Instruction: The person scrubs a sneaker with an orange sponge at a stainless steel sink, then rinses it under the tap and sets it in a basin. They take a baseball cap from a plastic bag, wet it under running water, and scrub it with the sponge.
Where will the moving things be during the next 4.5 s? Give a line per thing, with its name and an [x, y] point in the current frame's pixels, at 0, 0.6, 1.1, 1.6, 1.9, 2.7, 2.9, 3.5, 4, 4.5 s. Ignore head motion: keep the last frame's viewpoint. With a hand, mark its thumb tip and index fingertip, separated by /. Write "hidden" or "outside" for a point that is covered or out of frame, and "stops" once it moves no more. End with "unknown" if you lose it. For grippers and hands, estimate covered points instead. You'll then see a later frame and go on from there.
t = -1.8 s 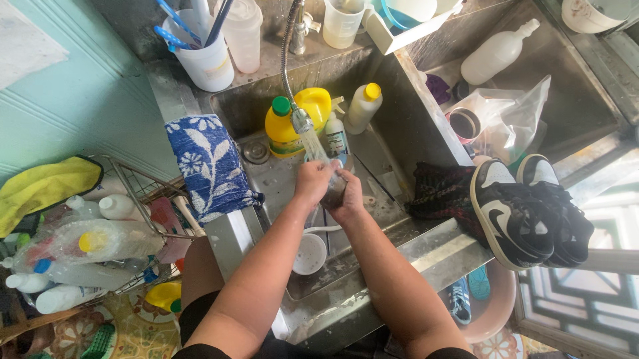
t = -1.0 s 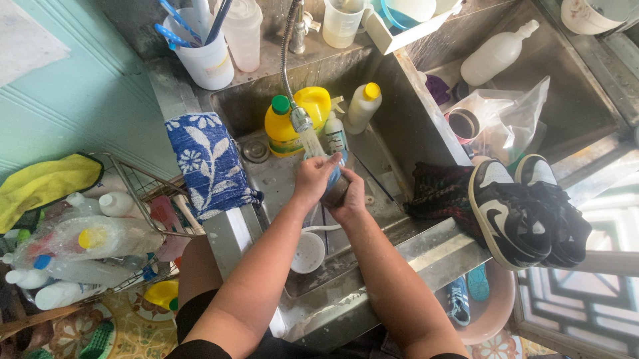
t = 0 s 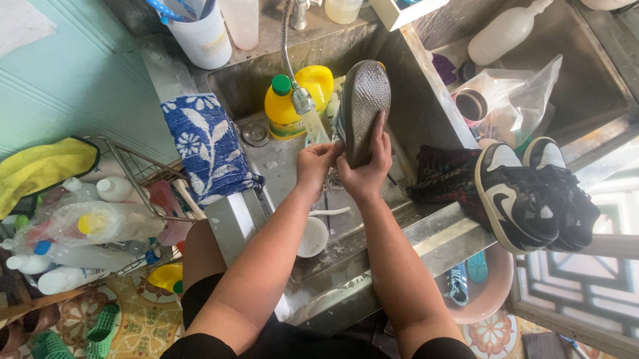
blue sneaker with white stripes: [363, 112] [352, 157] [327, 175] [332, 162] [330, 158] [342, 146] [344, 143] [330, 155] [328, 159] [332, 163]
left hand: [344, 140]/[346, 147] [331, 170]/[344, 138] [315, 186]/[308, 158] [325, 167]/[310, 143] [318, 166]/[312, 142] [326, 152]/[326, 133] [330, 149]/[330, 128] [321, 174]/[314, 155] [320, 172]/[316, 167] [334, 192]/[320, 163]
right hand: [346, 153]/[384, 113] [356, 180]/[354, 146] [329, 158]/[323, 158] [330, 160]/[333, 149] [325, 184]/[328, 148] [340, 174]/[343, 134] [341, 172]/[349, 129] [336, 185]/[330, 148] [327, 174]/[338, 156] [340, 178]/[337, 165]

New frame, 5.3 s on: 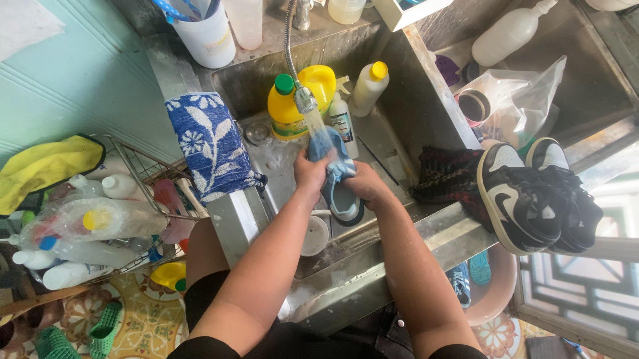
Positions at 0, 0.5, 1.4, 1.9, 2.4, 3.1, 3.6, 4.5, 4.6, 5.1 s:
blue sneaker with white stripes: [334, 170] [329, 168] [359, 138] [370, 137] [379, 134] [388, 133] [384, 140] [380, 250] [413, 269] [477, 335]
left hand: [337, 147]/[322, 144] [329, 142]/[313, 129] [340, 166]/[338, 155] [348, 169]/[357, 151] [355, 174]/[350, 153] [349, 161]/[345, 175] [346, 167]/[365, 146] [375, 204]/[379, 190] [388, 226]/[407, 208] [304, 202]/[308, 190]
right hand: [338, 183]/[332, 172] [329, 161]/[325, 163] [351, 140]/[363, 136] [363, 139]/[378, 139] [368, 138]/[394, 128] [377, 136]/[396, 134] [377, 143]/[411, 132] [396, 333]/[415, 257] [438, 344]/[442, 278] [492, 327]/[474, 320]

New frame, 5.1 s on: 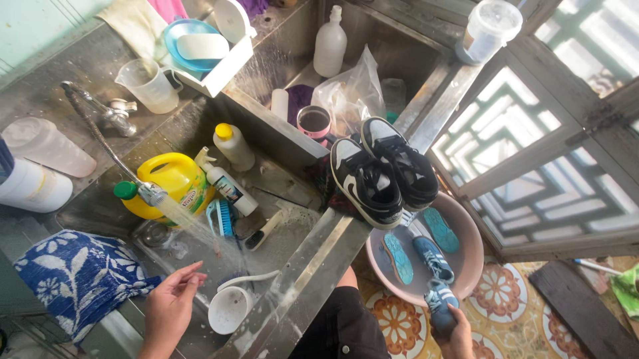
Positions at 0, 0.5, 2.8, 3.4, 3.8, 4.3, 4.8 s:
blue sneaker with white stripes: [441, 306] [410, 263] stops
clear plastic bag: [351, 100] [351, 100] [385, 7] outside outside outside outside
left hand: [198, 276]/[201, 262] [158, 289]/[150, 286] unknown
right hand: [449, 291]/[438, 292] [449, 249]/[451, 247] outside [167, 258]/[161, 244] outside outside outside

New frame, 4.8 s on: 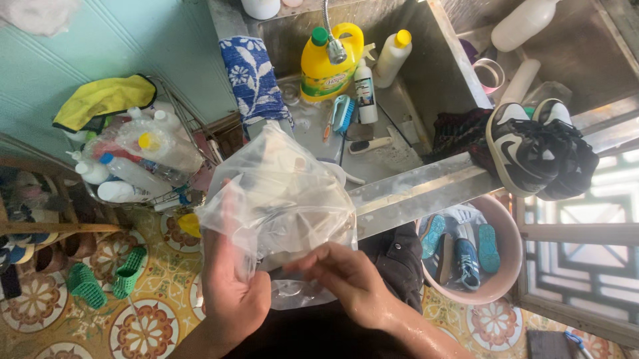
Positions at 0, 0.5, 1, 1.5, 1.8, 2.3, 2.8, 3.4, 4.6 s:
clear plastic bag: [283, 214] [267, 210] [283, 211] [255, 213] [280, 213] [307, 216] [254, 201] [253, 184] [286, 203]
cream baseball cap: hidden hidden hidden [301, 226] [395, 207] [430, 196] [302, 193] [332, 189] [368, 205]
left hand: [266, 266]/[238, 192] [226, 280]/[210, 174] [258, 281]/[258, 185] [249, 255]/[226, 168] [243, 254]/[227, 151] [262, 256]/[254, 159] [269, 244]/[260, 176] [256, 237]/[266, 187] [308, 257]/[277, 202]
right hand: [315, 275]/[303, 262] [298, 224]/[304, 214] [261, 200]/[258, 173] [344, 227]/[332, 212] [469, 235]/[450, 208] [484, 241]/[463, 206] [321, 225]/[326, 182] [400, 192]/[425, 180] [352, 245]/[344, 234]

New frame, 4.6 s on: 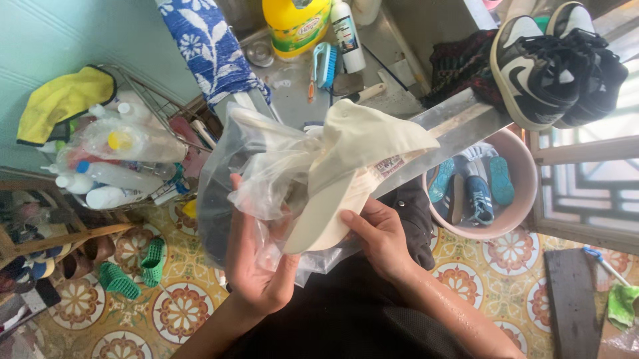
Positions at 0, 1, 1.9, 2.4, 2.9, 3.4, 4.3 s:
clear plastic bag: [255, 189] [283, 198] [278, 208] [262, 180] [237, 182] [190, 175] [81, 334]
cream baseball cap: [354, 170] [389, 139] [348, 50] [300, 93] stops
brown baseball cap: hidden hidden hidden hidden hidden [327, 216] [405, 144]
left hand: [292, 243]/[242, 191] [250, 239]/[229, 182] [227, 276]/[225, 266] [240, 224]/[227, 190] [219, 268]/[226, 208] [173, 266]/[140, 186] outside
right hand: [346, 213]/[337, 203] [395, 185]/[386, 185] [385, 75]/[386, 75] [323, 80]/[323, 65] [264, 238]/[248, 228] [376, 189]/[374, 184] [477, 91]/[444, 75]

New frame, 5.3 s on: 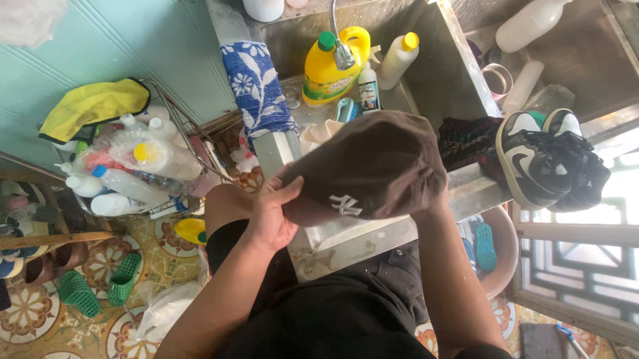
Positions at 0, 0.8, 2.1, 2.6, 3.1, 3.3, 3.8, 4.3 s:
cream baseball cap: [319, 136] [319, 136] [319, 136] [352, 155] [393, 136] [409, 133] [366, 127] [381, 114]
brown baseball cap: [364, 168] [364, 156] [361, 113] [359, 109] [362, 97] [352, 111] [323, 103] [319, 99]
left hand: [293, 174]/[313, 160] [313, 173]/[346, 156] [328, 101]/[344, 91] [326, 94]/[343, 88] [316, 93]/[336, 86] [311, 104]/[331, 98] [269, 109]/[301, 87] [265, 107]/[295, 90]
right hand: [427, 146]/[410, 138] [357, 2]/outside [396, 101]/[376, 100] [346, 139]/[352, 125] [405, 135]/[408, 131] [421, 133]/[422, 130] [376, 123]/[376, 125] [398, 116]/[399, 115]

